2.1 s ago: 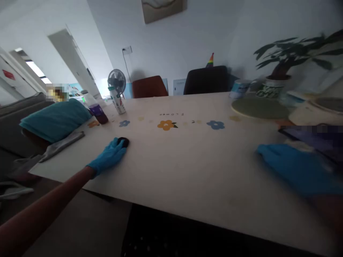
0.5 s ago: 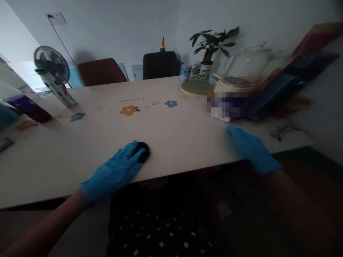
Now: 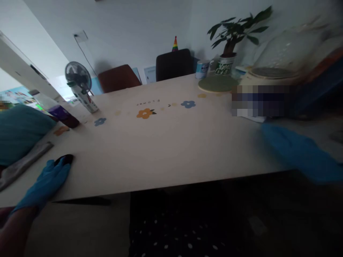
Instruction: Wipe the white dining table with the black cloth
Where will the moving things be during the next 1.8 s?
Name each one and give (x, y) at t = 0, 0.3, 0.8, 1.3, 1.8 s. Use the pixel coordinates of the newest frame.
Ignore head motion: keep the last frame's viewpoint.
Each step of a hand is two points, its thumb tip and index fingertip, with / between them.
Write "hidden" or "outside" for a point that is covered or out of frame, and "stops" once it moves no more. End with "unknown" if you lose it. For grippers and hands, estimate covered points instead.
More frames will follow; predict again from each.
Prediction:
black cloth: (159, 143) (159, 136) (160, 126) (209, 108) (243, 149)

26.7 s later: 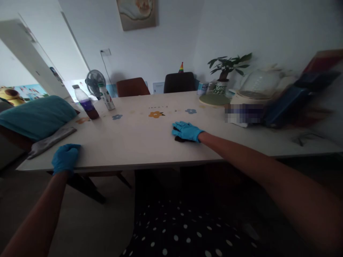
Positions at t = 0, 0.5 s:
black cloth: (180, 136) (128, 143)
right hand: (172, 133)/(173, 125) (118, 143)/(119, 134)

